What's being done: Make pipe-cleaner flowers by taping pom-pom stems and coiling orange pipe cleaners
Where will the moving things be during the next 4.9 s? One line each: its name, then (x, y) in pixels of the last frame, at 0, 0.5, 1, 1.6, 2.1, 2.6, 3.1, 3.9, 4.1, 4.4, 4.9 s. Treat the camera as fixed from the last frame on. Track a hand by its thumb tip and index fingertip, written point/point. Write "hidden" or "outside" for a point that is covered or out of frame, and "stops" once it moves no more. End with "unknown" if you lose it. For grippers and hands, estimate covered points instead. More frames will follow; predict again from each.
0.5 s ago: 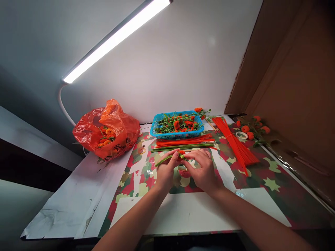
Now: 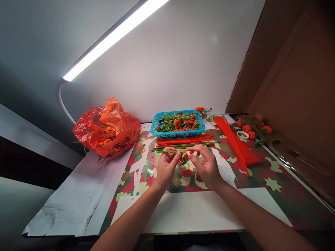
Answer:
left hand: (181, 153)/(180, 151) (183, 154)/(187, 158) (181, 155)/(182, 152) (182, 155)/(181, 155) (185, 156)/(183, 157) (187, 161)/(188, 153) (186, 156)/(187, 152) (182, 153)/(183, 150) (182, 153)/(182, 152) (181, 154)/(182, 150) (180, 153)/(180, 148)
right hand: (189, 154)/(186, 151) (187, 155)/(185, 156) (187, 159)/(187, 161) (188, 158)/(188, 158) (192, 162)/(189, 164) (194, 159)/(194, 162) (192, 160)/(191, 162) (188, 157)/(186, 156) (188, 157)/(184, 158) (188, 155)/(185, 158) (188, 152)/(186, 155)

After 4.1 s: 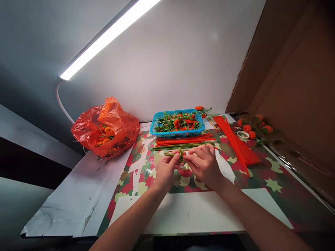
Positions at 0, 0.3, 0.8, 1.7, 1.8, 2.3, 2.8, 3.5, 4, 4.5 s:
orange pipe-cleaner flower with green stem: (180, 154) (181, 154) (179, 150) (180, 155) (180, 153) (184, 156) (183, 160) (183, 159) (185, 158) (182, 155)
left hand: (181, 153)/(181, 152) (181, 154)/(181, 150) (179, 153)/(179, 148) (180, 153)/(181, 149) (180, 152)/(180, 148) (181, 154)/(185, 154) (184, 156)/(186, 158) (185, 156)/(186, 157) (184, 156)/(184, 155) (182, 155)/(177, 158)
right hand: (187, 158)/(183, 159) (187, 155)/(184, 158) (187, 153)/(185, 155) (186, 159)/(183, 161) (187, 156)/(183, 157) (187, 154)/(187, 156) (184, 164)/(187, 167) (185, 160)/(188, 167) (186, 159)/(190, 165) (187, 157)/(186, 159)

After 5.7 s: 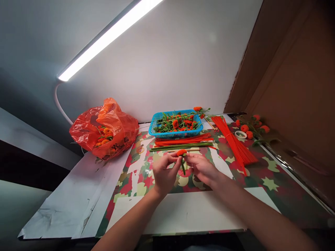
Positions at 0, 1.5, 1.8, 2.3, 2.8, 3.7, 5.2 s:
orange pipe-cleaner flower with green stem: (182, 155) (183, 153) (185, 150) (183, 153) (182, 155) (187, 161) (185, 159)
left hand: (182, 159)/(180, 162) (182, 156)/(181, 158) (184, 156)/(181, 152) (182, 154)/(181, 150) (186, 159)/(186, 153) (187, 159)/(189, 158) (184, 161)/(182, 163)
right hand: (182, 155)/(182, 159) (185, 152)/(186, 156) (187, 150)/(187, 153) (185, 155)/(186, 153) (188, 156)/(183, 156) (189, 159)/(187, 161) (189, 158)/(184, 156)

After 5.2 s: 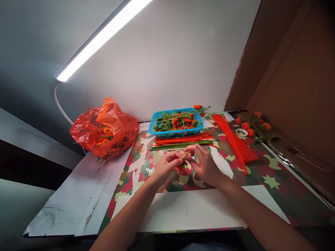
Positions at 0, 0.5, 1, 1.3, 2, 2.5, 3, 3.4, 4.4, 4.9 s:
orange pipe-cleaner flower with green stem: (184, 158) (178, 167) (185, 159) (180, 175) (183, 162) (186, 159) (185, 159) (181, 159) (184, 156) (188, 159)
left hand: (184, 160)/(181, 161) (181, 162)/(184, 165) (186, 159)/(184, 161) (182, 172)/(180, 175) (182, 161)/(185, 157) (186, 163)/(189, 155) (187, 162)/(189, 156) (186, 161)/(185, 157) (183, 159)/(182, 154) (185, 162)/(188, 159)
right hand: (189, 157)/(184, 154) (186, 159)/(185, 151) (188, 156)/(190, 151) (184, 166)/(189, 156) (187, 158)/(191, 151) (188, 154)/(195, 149) (185, 161)/(184, 154) (188, 158)/(185, 161) (186, 158)/(186, 162) (188, 158)/(190, 166)

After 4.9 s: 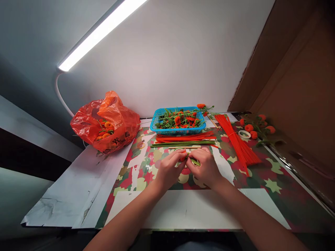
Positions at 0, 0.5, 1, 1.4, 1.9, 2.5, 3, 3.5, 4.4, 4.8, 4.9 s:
orange pipe-cleaner flower with green stem: (189, 158) (185, 154) (184, 154) (185, 154) (186, 153) (186, 157) (183, 153) (184, 154) (185, 151) (183, 154) (183, 154)
left hand: (186, 160)/(189, 158) (184, 157)/(185, 153) (186, 158)/(184, 153) (187, 158)/(185, 150) (184, 155)/(184, 151) (186, 158)/(186, 153) (181, 152)/(180, 152) (182, 153)/(179, 158) (185, 154)/(182, 158) (182, 153)/(181, 153) (183, 154)/(181, 153)
right hand: (189, 157)/(191, 165) (188, 158)/(186, 163) (191, 150)/(193, 163) (191, 147)/(192, 159) (190, 149)/(191, 161) (186, 154)/(191, 163) (188, 151)/(192, 162) (188, 151)/(189, 160) (185, 152)/(188, 160) (186, 155)/(187, 161) (186, 155)/(186, 160)

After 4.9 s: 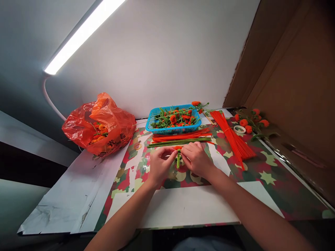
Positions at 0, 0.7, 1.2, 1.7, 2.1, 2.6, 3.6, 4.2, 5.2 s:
orange pipe-cleaner flower with green stem: (178, 153) (165, 144) (162, 143) (168, 147) (172, 150) (179, 155) (179, 157) stops
green floral tape roll: hidden (176, 154) (188, 153) (188, 157) (189, 156) hidden hidden hidden hidden
left hand: (179, 152)/(177, 152) (167, 144)/(163, 146) (162, 144)/(160, 140) (166, 147)/(169, 143) (170, 150)/(173, 145) (181, 155)/(180, 153) (183, 156)/(178, 157) (182, 158)/(178, 160) (181, 157)/(176, 156)
right hand: (182, 153)/(183, 158) (186, 152)/(180, 153) (193, 158)/(187, 156) (183, 160)/(181, 161) (183, 157)/(183, 159) (182, 153)/(181, 155) stops

